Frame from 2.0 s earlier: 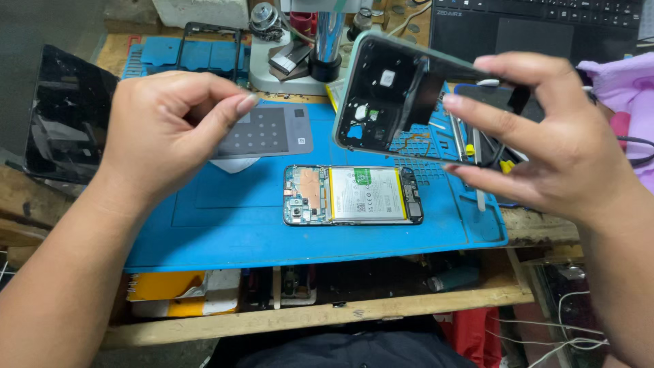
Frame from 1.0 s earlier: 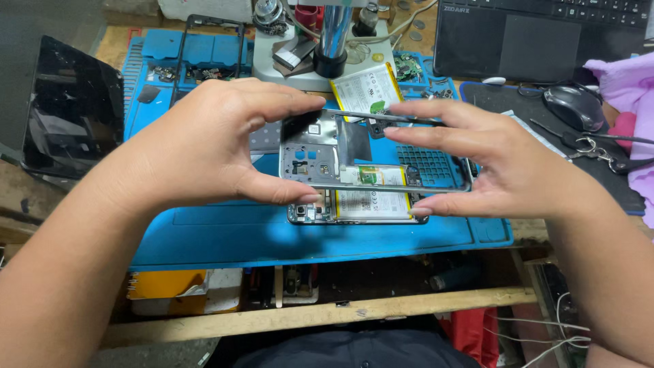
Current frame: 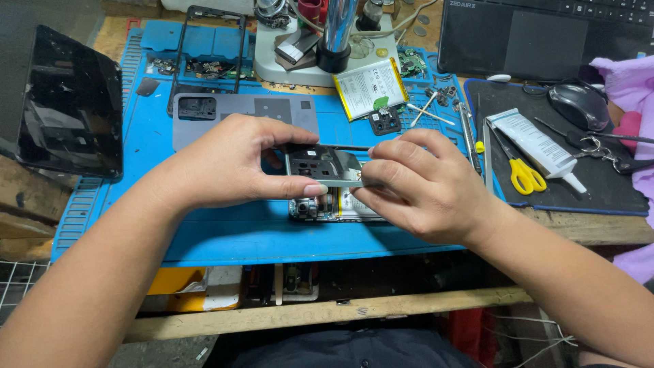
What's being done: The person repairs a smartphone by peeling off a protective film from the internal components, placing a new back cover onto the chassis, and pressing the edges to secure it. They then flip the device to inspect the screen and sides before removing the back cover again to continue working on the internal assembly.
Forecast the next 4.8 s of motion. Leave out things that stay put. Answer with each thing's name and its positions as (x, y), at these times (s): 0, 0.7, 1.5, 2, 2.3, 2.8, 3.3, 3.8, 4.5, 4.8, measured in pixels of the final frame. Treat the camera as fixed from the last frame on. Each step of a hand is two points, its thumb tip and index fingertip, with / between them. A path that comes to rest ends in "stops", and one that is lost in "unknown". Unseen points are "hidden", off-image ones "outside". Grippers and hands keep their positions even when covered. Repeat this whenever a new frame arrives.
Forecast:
left hand: (310, 197)/(312, 143) (306, 204)/(315, 148) (292, 230)/(319, 200) (291, 231)/(324, 202) (291, 228)/(324, 202) (289, 229)/(322, 203) (288, 228)/(323, 203) (292, 229)/(324, 204) (287, 226)/(315, 202) (280, 222)/(311, 189)
right hand: (369, 195)/(357, 190) (354, 215)/(344, 202) (353, 222)/(343, 205) (351, 221)/(342, 205) (356, 221)/(340, 206) (359, 220)/(339, 207) (361, 219)/(338, 207) (358, 218)/(338, 208) (367, 214)/(346, 207) (377, 223)/(350, 215)

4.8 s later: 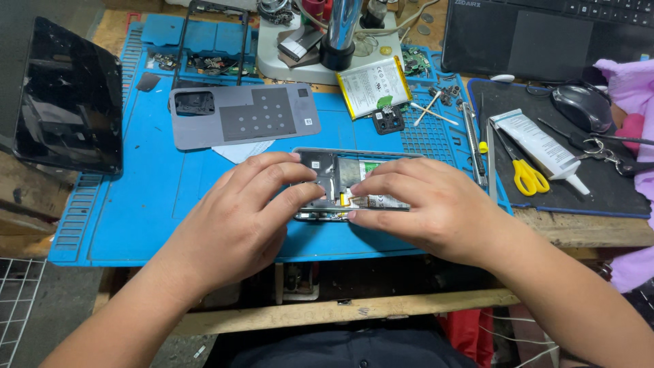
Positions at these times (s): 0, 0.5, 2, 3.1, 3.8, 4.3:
left hand: (282, 222)/(314, 189) (303, 232)/(312, 138) (292, 231)/(311, 152) (95, 263)/(105, 205) (307, 238)/(310, 146) (311, 244)/(300, 149)
right hand: (380, 223)/(353, 215) (421, 227)/(405, 151) (418, 241)/(401, 159) (446, 212)/(430, 132) (425, 240)/(411, 159) (426, 238)/(404, 159)

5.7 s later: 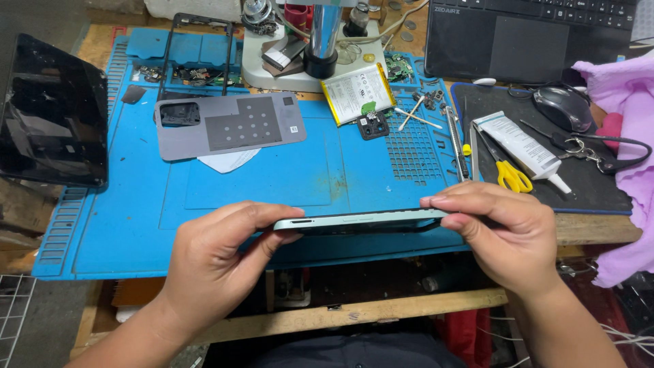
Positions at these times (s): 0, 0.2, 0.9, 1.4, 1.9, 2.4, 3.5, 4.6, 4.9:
mint-green phone housing frame: (361, 219) (360, 218) (359, 216) (357, 208) (359, 202) (344, 202) (354, 201) (361, 201) (371, 198)
smartphone chassis with exposed battery: (361, 223) (360, 223) (356, 223) (352, 219) (359, 210) (344, 202) (354, 209) (361, 207) (370, 205)
left hand: (283, 235)/(294, 212) (283, 235)/(294, 213) (287, 232)/(294, 213) (309, 214)/(317, 202) (302, 195)/(311, 190) (276, 155)/(301, 172) (307, 213)/(321, 195) stops
right hand: (447, 220)/(438, 203) (447, 215)/(438, 201) (380, 220)/(372, 208) (383, 212)/(371, 198) (449, 194)/(435, 189) (408, 222)/(389, 201) (389, 212)/(384, 190) (431, 211)/(427, 173) (444, 207)/(441, 183)

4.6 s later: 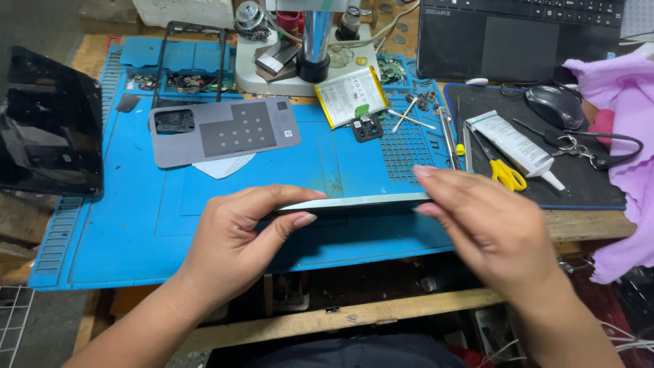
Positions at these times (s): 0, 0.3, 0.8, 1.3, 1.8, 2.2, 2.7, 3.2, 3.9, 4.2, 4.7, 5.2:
mint-green phone housing frame: (355, 201) (365, 199) (367, 205) (369, 213) (394, 133) (404, 148) (373, 201) (362, 216) (353, 218) (340, 223) (352, 224) (354, 216)
smartphone chassis with exposed battery: (355, 208) (365, 206) (367, 210) (369, 218) (394, 141) (400, 155) (373, 203) (362, 211) (353, 213) (340, 218) (352, 218) (354, 211)
left hand: (305, 218)/(313, 198) (305, 216)/(315, 195) (308, 219)/(318, 197) (294, 231)/(313, 171) (371, 178)/(369, 113) (376, 185)/(387, 148) (342, 219)/(337, 194) (332, 229)/(340, 210) (322, 236)/(325, 216) (318, 242)/(325, 224) (329, 242)/(333, 215) (338, 235)/(346, 216)
right hand: (424, 211)/(419, 173) (438, 206)/(435, 183) (423, 223)/(425, 168) (428, 226)/(417, 185) (383, 194)/(384, 159) (403, 190)/(461, 82) (424, 209)/(430, 189) (388, 223)/(382, 204) (378, 228)/(374, 203) (357, 236)/(350, 217) (372, 240)/(370, 213) (378, 225)/(370, 205)

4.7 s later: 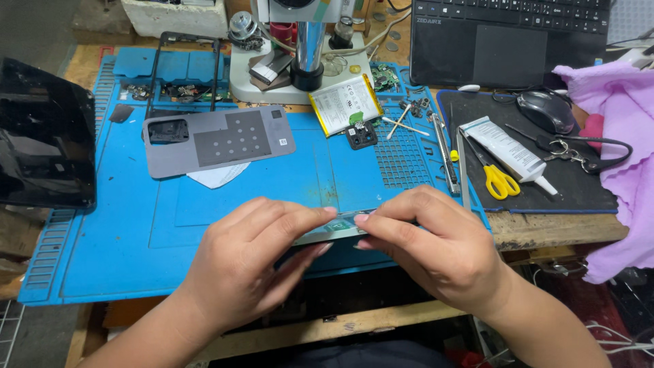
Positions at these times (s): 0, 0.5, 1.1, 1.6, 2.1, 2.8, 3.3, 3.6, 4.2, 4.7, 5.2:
mint-green phone housing frame: (344, 229) (347, 221) (329, 213) (324, 207) (324, 203) (330, 201) (333, 204) (285, 141) (330, 235) stops
smartphone chassis with exposed battery: (344, 223) (347, 216) (327, 216) (322, 211) (324, 208) (330, 206) (331, 204) (282, 148) (330, 230) stops
left hand: (323, 247)/(325, 220) (331, 239)/(338, 221) (328, 229)/(310, 206) (316, 218)/(307, 201) (315, 215)/(305, 204) (318, 217)/(307, 196) (362, 274)/(323, 111) (339, 187)/(274, 120) (335, 266)/(328, 239) (347, 260)/(346, 230) (346, 254)/(346, 236)
right hand: (364, 244)/(362, 218) (371, 229)/(362, 210) (371, 225)/(327, 207) (355, 232)/(339, 203) (343, 224)/(331, 194) (348, 219)/(341, 189) (365, 198)/(339, 197) (354, 238)/(353, 168) (380, 250)/(372, 235) (370, 263)/(360, 239) (364, 253)/(359, 233)

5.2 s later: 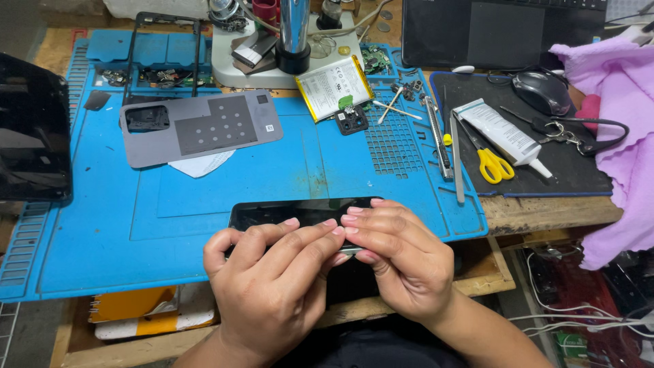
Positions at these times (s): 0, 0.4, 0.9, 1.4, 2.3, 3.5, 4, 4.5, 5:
mint-green phone housing frame: (317, 227) (320, 228) (318, 226) (322, 228) (322, 224) (335, 185) (332, 171) (333, 173) (331, 178)
smartphone chassis with exposed battery: (317, 221) (320, 223) (318, 221) (322, 223) (322, 219) (335, 191) (332, 179) stops
left hand: (337, 249)/(336, 230) (337, 253)/(329, 231) (333, 252)/(333, 238) (339, 252)/(334, 237) (311, 252)/(302, 228) (308, 191)/(313, 176) (320, 168)/(317, 155) (322, 169)/(319, 160) (316, 178)/(318, 161)
right hand: (355, 248)/(351, 227) (351, 256)/(352, 232) (352, 252)/(351, 235) (380, 257)/(374, 227) (356, 250)/(352, 221) (391, 196)/(357, 166) (370, 173)/(355, 144) (383, 170)/(356, 151) (352, 172)/(340, 160)

